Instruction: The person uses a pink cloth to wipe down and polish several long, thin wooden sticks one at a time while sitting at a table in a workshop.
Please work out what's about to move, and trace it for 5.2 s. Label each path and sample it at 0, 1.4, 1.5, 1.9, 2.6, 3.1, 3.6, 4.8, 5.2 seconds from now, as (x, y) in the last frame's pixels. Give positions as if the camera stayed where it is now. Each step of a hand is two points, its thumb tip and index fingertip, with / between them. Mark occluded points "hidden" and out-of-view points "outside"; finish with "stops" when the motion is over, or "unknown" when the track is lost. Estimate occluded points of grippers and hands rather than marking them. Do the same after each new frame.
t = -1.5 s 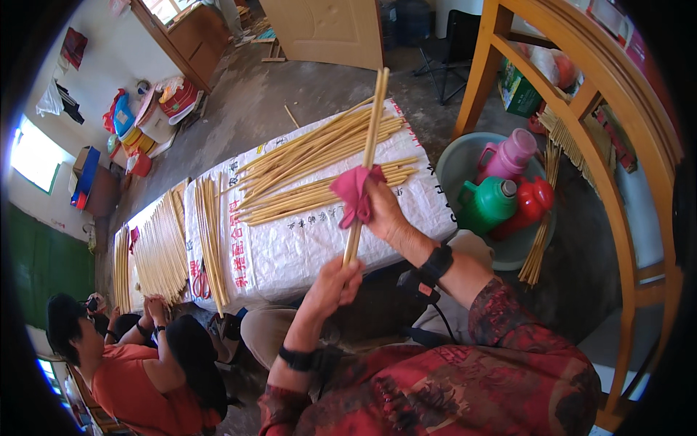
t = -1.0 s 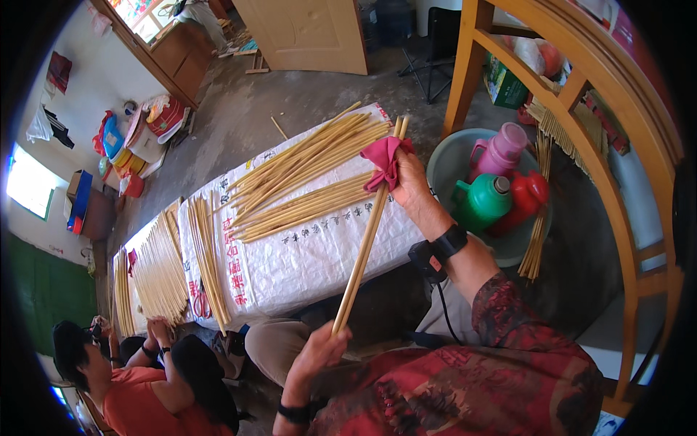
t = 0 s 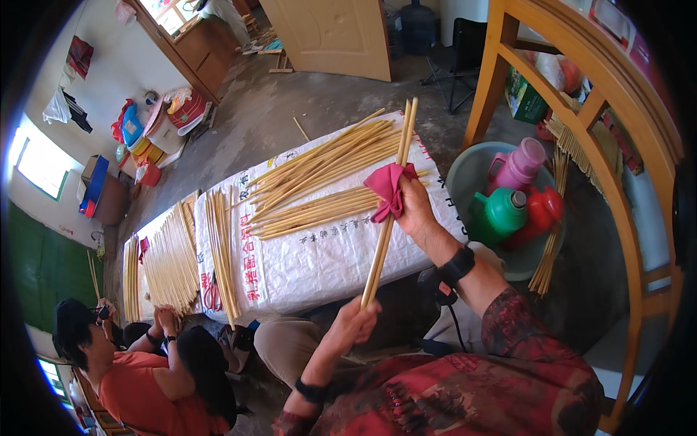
pink cloth: (389, 189) (353, 229) (353, 232) (389, 191) (389, 185) (359, 239) (408, 174) (361, 219) (408, 176)
pair of long thin wooden sticks: (391, 209) (365, 184) (361, 183) (388, 214) (384, 222) (369, 189) (378, 235) (364, 146) (388, 238)
left hand: (371, 306)/(377, 312) (360, 266)/(360, 266) (361, 268)/(367, 274) (354, 314)/(363, 322) (345, 315)/(355, 313) (358, 264)/(363, 275) (330, 339)/(336, 349) (370, 247)/(371, 257) (332, 341)/(339, 349)
right hand: (396, 169)/(388, 173) (359, 212)/(352, 212) (357, 212)/(351, 213) (400, 169)/(392, 170) (401, 168)/(390, 164) (356, 225)/(351, 225) (419, 151)/(406, 156) (364, 211)/(359, 206) (428, 148)/(409, 151)

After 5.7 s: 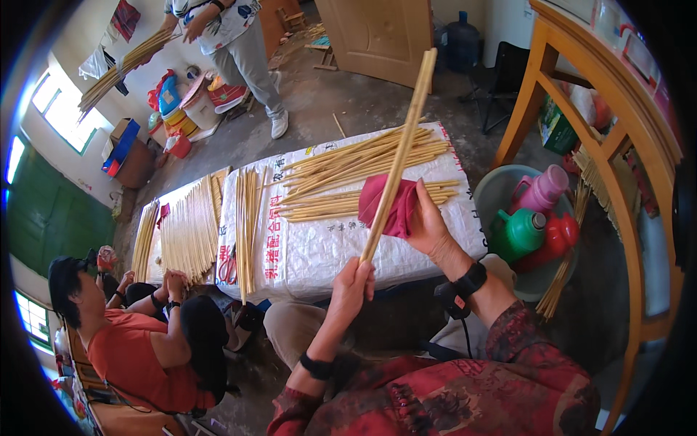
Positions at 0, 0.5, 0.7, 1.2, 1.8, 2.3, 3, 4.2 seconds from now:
pink cloth: (388, 205) (377, 223) (376, 229) (385, 230) (385, 235) (384, 236) (383, 236) (435, 184)
pair of long thin wooden sticks: (399, 163) (393, 148) (387, 156) (395, 163) (390, 173) (388, 174) (390, 172) (421, 221)
left hand: (366, 263)/(372, 273) (377, 245)/(382, 257) (371, 245)/(376, 257) (388, 253)/(397, 264) (388, 259)/(397, 270) (387, 261)/(398, 272) (388, 260)/(398, 272) (373, 304)/(374, 315)
right hand: (420, 181)/(389, 181) (392, 221)/(380, 213) (385, 227)/(374, 215) (388, 217)/(382, 210) (388, 220)/(380, 217) (387, 221)/(380, 219) (387, 222)/(380, 219) (445, 167)/(437, 164)

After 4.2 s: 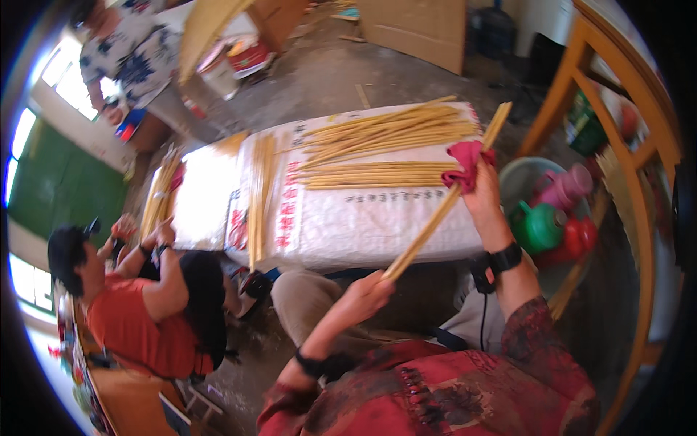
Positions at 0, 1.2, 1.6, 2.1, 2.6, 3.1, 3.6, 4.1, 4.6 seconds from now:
pink cloth: (466, 166) (418, 199) (471, 156) (444, 178) (417, 240) (515, 133) (388, 210) (437, 180) (374, 241)
pair of long thin wooden sticks: (449, 202) (440, 138) (426, 223) (345, 184) (447, 174) (377, 279) (360, 171) (454, 123) (354, 188)
left hand: (390, 282)/(389, 294) (418, 216)/(418, 221) (360, 305)/(360, 318) (326, 285)/(334, 294) (413, 269)/(415, 284) (307, 348)/(314, 356) (351, 267)/(365, 281) (419, 230)/(427, 237) (339, 164)/(360, 162)
right hand: (478, 149)/(470, 145) (422, 186)/(417, 182) (481, 141)/(473, 142) (464, 161)/(450, 157) (426, 227)/(421, 223) (526, 119)/(513, 114) (399, 191)/(381, 183) (440, 162)/(435, 159) (370, 230)/(368, 230)

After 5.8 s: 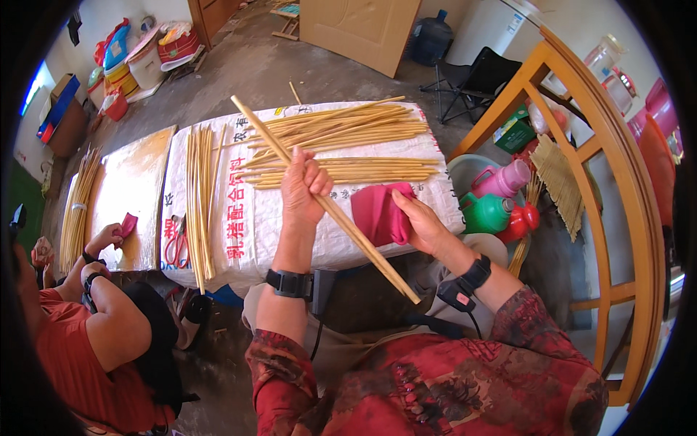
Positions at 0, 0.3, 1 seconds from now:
pink cloth: (381, 214) (343, 230) (346, 239)
pair of long thin wooden sticks: (325, 199) (319, 184) (321, 195)
left hand: (294, 148)/(310, 156) (320, 150)/(336, 154) (286, 150)/(304, 152)
right hand: (399, 192)/(380, 195) (334, 207)/(323, 210) (343, 212)/(338, 235)

